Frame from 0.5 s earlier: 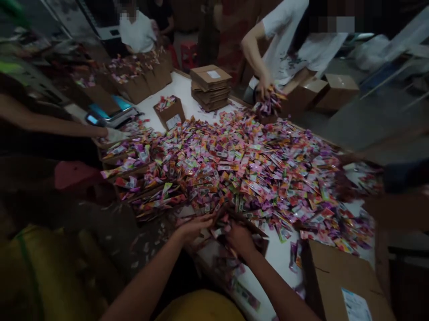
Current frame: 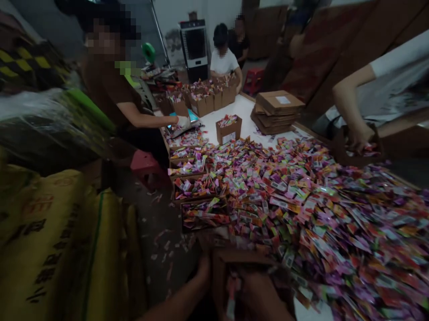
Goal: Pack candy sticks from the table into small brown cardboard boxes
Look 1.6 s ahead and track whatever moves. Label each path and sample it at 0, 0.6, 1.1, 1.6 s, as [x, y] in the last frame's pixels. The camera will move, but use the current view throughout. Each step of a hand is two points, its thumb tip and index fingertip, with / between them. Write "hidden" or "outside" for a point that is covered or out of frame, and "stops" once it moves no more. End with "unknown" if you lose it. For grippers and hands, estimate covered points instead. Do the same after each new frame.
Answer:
small brown cardboard box of candy sticks: [238, 278] [185, 217] [197, 198] [197, 198]
right hand: [239, 285]/[227, 269] [234, 243]/[228, 218] [245, 255]/[258, 242] [259, 248]/[257, 243]

